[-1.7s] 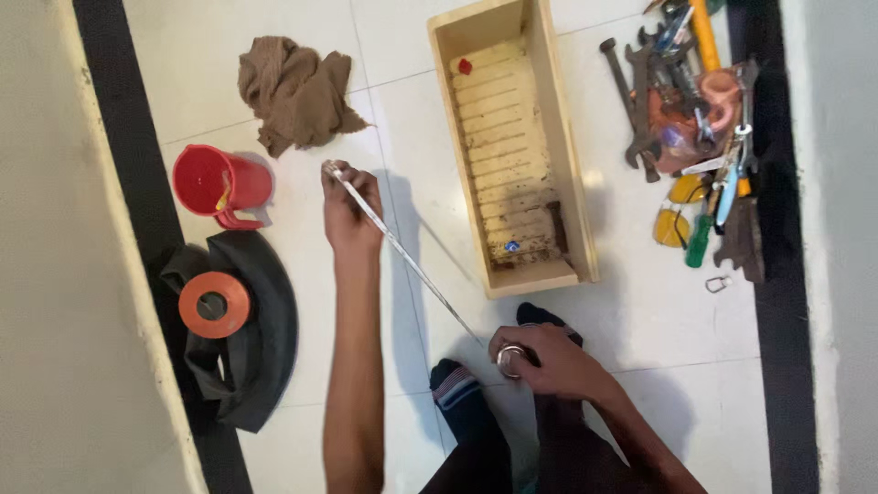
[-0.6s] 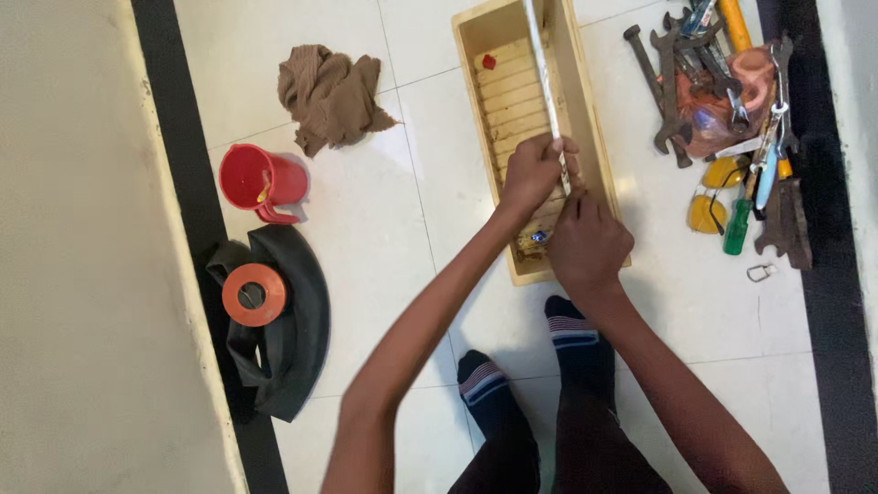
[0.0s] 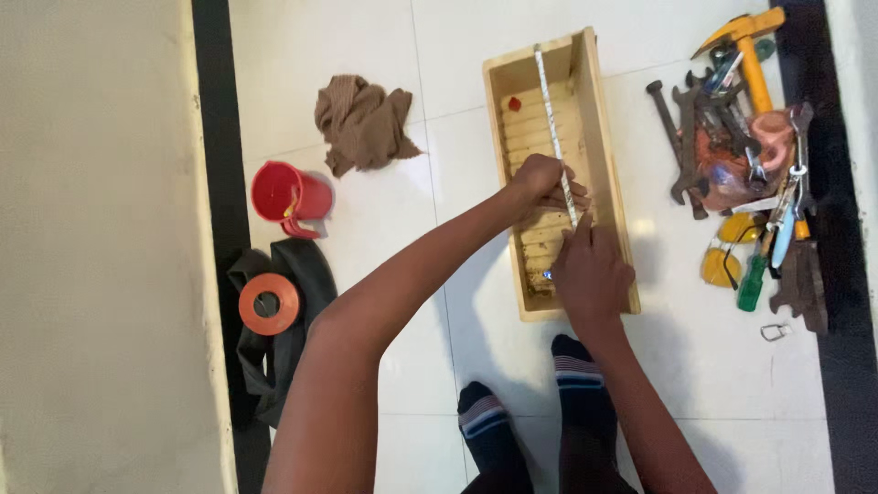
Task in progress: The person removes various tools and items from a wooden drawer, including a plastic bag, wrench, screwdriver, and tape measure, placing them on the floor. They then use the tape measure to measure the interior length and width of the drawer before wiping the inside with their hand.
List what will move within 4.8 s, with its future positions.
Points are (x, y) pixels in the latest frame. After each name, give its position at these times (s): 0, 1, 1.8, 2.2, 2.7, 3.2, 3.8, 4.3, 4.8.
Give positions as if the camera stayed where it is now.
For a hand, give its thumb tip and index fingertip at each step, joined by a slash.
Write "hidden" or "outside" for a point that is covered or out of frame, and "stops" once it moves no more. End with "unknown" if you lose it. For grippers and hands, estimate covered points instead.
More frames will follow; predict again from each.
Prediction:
tape measure: (573, 224) (612, 323) (614, 340) (618, 339) (627, 337) (629, 335) stops
wooden drawer: (557, 178) (552, 169) (544, 176) (538, 175) stops
left hand: (565, 165)/(574, 177) (533, 225)/(543, 209) (538, 252)/(552, 233) (534, 255)/(549, 236) stops
right hand: (569, 236)/(588, 208) (605, 331)/(611, 302) (605, 338)/(601, 304) (608, 336)/(604, 302) (617, 335)/(610, 298) (619, 333)/(610, 296) (618, 336)/(606, 291) stops

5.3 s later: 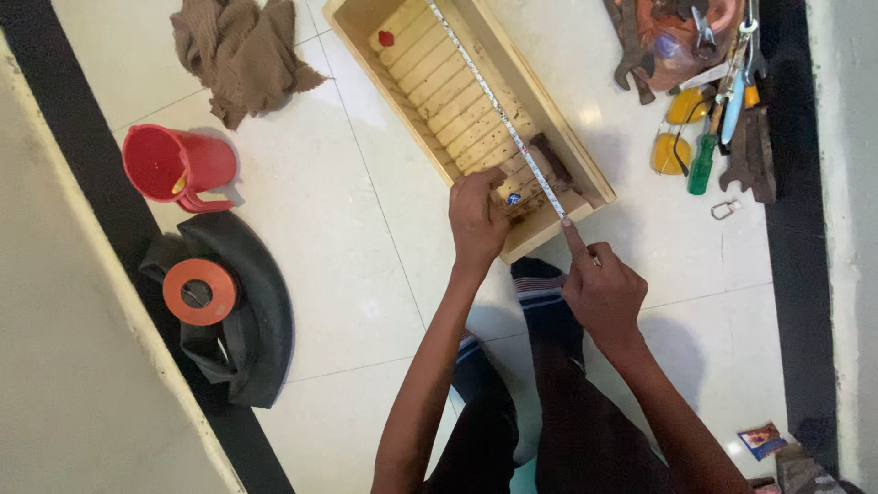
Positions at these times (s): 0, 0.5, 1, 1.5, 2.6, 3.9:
left hand: (488, 203)/(499, 176) (484, 200)/(497, 171) (494, 199)/(519, 168) stops

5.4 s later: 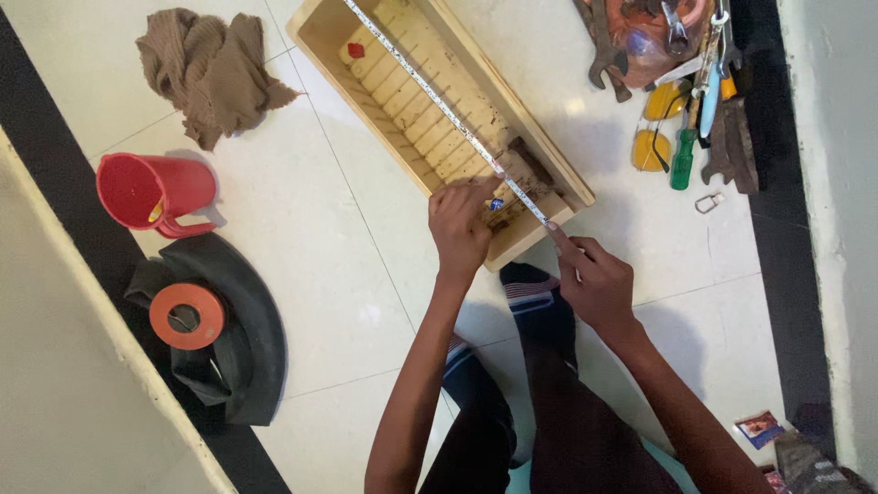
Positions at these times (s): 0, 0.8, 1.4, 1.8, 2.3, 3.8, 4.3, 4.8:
tape measure: (575, 258) (575, 259) (573, 259) (572, 254) (574, 256) (460, 128) hidden hidden
wooden drawer: (440, 113) (440, 112) (438, 112) (446, 112) (444, 112) (436, 113) (427, 113) (420, 114)
left hand: (471, 214)/(498, 177) (475, 212)/(504, 183) (484, 203)/(516, 187) (477, 214)/(517, 178) (475, 211)/(512, 172) (464, 198)/(453, 163) (463, 194)/(452, 156) (455, 200)/(449, 158)
right hand: (564, 254)/(550, 224) (565, 253)/(550, 222) (563, 252)/(549, 222) (565, 254)/(552, 218) (559, 254)/(591, 201) (447, 130)/(462, 135) (369, 23)/(388, 25) unknown

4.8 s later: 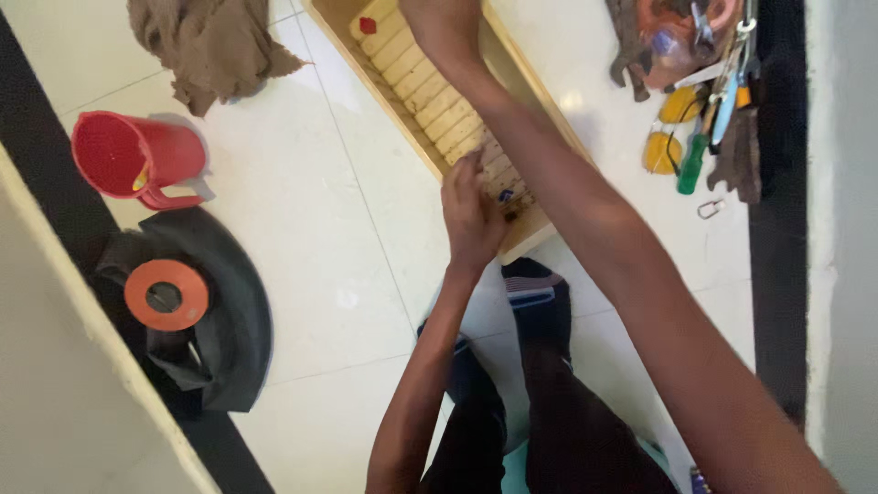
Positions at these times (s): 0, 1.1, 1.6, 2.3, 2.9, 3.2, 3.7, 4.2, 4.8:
tape measure: hidden (529, 237) (537, 224) (484, 336) (558, 311) (547, 295) (523, 309) (523, 310) (556, 318)
wooden drawer: (457, 102) (487, 156) stops
left hand: (477, 194)/(478, 150) (518, 232)/(479, 202) (439, 280)/(379, 224) (445, 313)/(449, 289) (367, 196)/(355, 190) (396, 211)/(389, 188) (289, 183)/(307, 183) (383, 194)/(390, 183) (476, 204)/(498, 207)

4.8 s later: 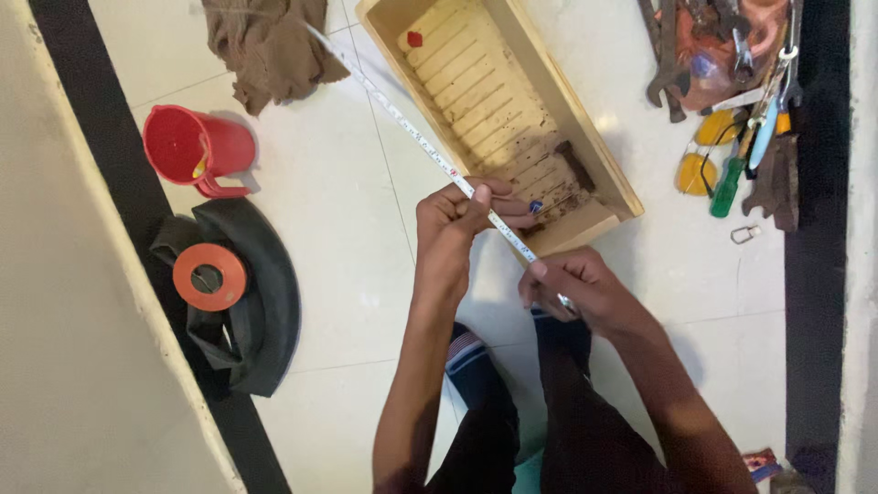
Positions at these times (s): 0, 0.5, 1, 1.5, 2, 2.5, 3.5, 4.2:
tape measure: (562, 298) (627, 369) (564, 347) (553, 353) (572, 345) (572, 363) (515, 305) (510, 285)
left hand: (490, 182)/(511, 188) (289, 146)/(278, 128) (392, 155)/(401, 143) (444, 174)/(459, 184) (512, 208)/(528, 195) (413, 68)/(421, 35) (406, 103)/(437, 107) (420, 72)/(438, 73)
right hand: (539, 263)/(531, 301) (593, 344)/(588, 375) (542, 316)/(536, 348) (533, 322)/(522, 344) (563, 308)/(551, 343) (562, 350)/(568, 383) (499, 272)/(496, 307) (484, 256)/(475, 296)

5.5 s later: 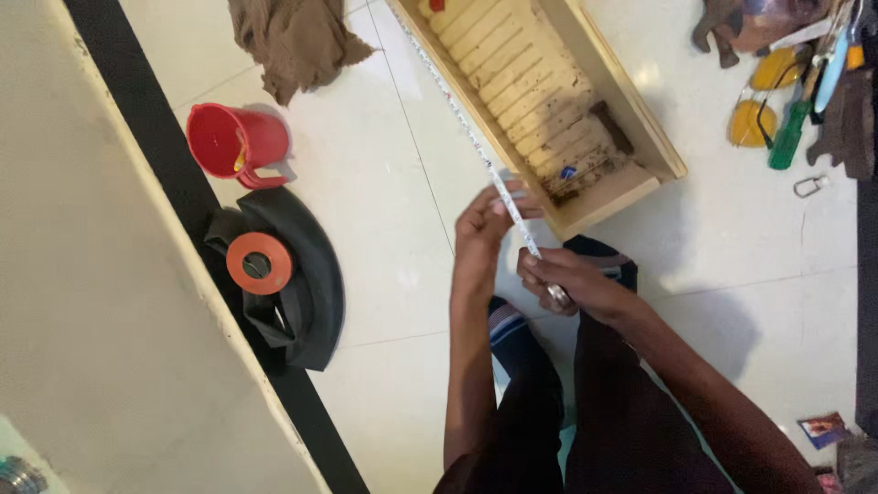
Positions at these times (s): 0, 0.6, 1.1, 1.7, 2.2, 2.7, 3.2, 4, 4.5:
tape measure: (556, 292) (568, 268) (580, 268) (601, 262) (603, 257) (602, 254) (596, 242) stops
left hand: (502, 196)/(517, 180) (516, 212)/(520, 205) (509, 206)/(515, 203) (417, 142)/(430, 141) (439, 148)/(428, 132) (462, 162)/(443, 137) (476, 158)/(448, 131) (487, 165)/(453, 130) (503, 188)/(455, 147)
right hand: (531, 259)/(534, 280) (530, 245)/(549, 268) (541, 249)/(556, 274) (556, 246)/(573, 275) (567, 245)/(588, 262) (567, 239)/(585, 257) (561, 214)/(565, 241) (558, 215)/(565, 242) (558, 221)/(564, 246)

